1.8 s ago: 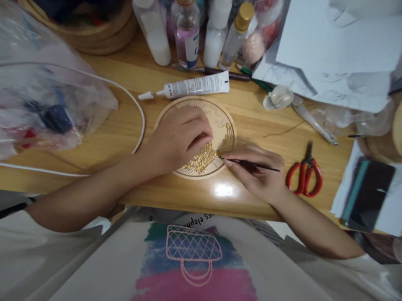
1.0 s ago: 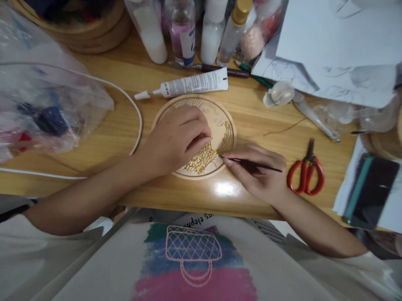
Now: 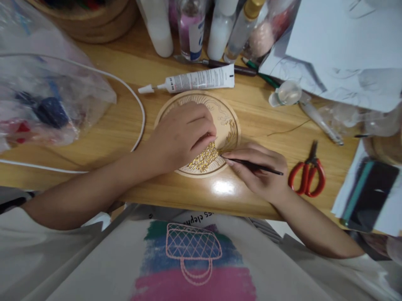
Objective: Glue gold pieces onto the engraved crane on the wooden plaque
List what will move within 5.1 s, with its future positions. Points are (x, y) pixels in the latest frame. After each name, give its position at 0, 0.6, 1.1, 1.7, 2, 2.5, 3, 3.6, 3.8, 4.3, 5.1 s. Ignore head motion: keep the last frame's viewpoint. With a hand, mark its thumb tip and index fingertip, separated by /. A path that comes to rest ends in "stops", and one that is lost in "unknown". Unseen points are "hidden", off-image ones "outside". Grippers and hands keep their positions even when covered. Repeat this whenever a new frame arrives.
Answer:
black tweezers: (252, 165) (253, 165) (253, 164) (254, 162) (267, 157) (273, 149) (258, 161) (253, 167) (252, 169) (253, 172) (255, 166)
left hand: (217, 136)/(212, 141) (217, 136)/(211, 141) (217, 136)/(211, 141) (217, 137)/(211, 141) (216, 137)/(211, 141) (217, 147)/(217, 149) (219, 150)/(213, 152) (217, 151)/(211, 153) (216, 151)/(212, 153) stops
right hand: (228, 163)/(223, 160) (229, 163)/(223, 161) (228, 162)/(223, 161) (228, 160)/(223, 159) (236, 156)/(234, 155) (242, 150)/(243, 148) (233, 159)/(233, 159) (230, 162)/(230, 163) (231, 162)/(229, 164) (232, 164)/(229, 166) (231, 162)/(226, 164)

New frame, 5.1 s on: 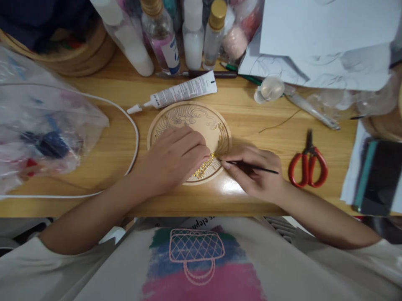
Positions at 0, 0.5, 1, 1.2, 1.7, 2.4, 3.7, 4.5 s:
black tweezers: (249, 166) (249, 165) (254, 156) (255, 157) (253, 159) (256, 155) (262, 169) (255, 172)
left hand: (208, 154)/(205, 157) (209, 157)/(206, 160) (210, 159)/(210, 163) (209, 159)/(209, 162) (210, 159)/(208, 162) (210, 159)/(208, 161) (204, 163)/(208, 159) (204, 165)/(205, 167)
right hand: (225, 165)/(220, 168) (225, 164)/(222, 167) (227, 160)/(226, 162) (227, 161)/(225, 162) (226, 161)/(224, 163) (228, 159)/(226, 160) (235, 159)/(238, 155) (228, 164)/(229, 160)

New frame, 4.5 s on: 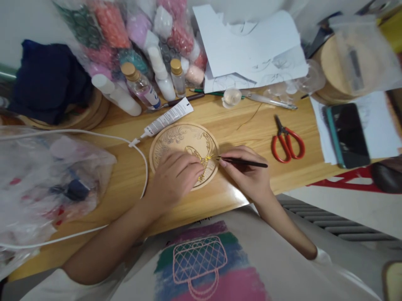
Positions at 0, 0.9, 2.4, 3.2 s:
left hand: (201, 169)/(203, 170) (205, 176)/(207, 174) stops

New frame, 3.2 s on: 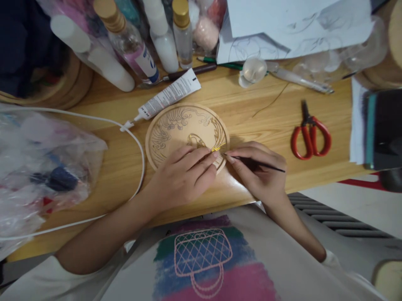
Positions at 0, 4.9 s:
black tweezers: (254, 163) (239, 150)
left hand: (210, 172)/(215, 169) (184, 149)/(182, 156)
right hand: (230, 159)/(225, 158) (220, 270)/(200, 264)

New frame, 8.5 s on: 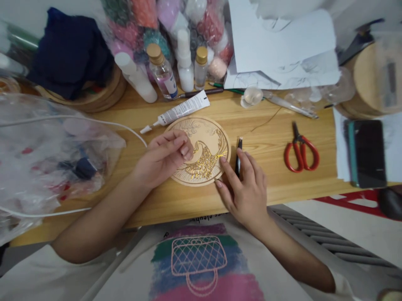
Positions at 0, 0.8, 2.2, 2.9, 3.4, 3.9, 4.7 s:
left hand: (192, 140)/(185, 146) (192, 139)/(185, 147) (188, 138)/(183, 147) (188, 126)/(196, 124) unknown
right hand: (218, 181)/(221, 158) (219, 182)/(224, 158) (223, 179)/(232, 154) (242, 154)/(237, 152) unknown

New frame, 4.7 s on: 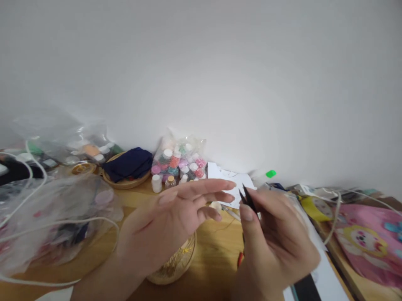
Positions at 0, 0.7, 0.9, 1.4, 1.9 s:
left hand: (177, 190)/(224, 183) (187, 191)/(225, 181) (188, 194)/(224, 183) (191, 191)/(224, 184) (186, 192)/(222, 184)
right hand: (241, 205)/(246, 189) (240, 200)/(239, 190) stops

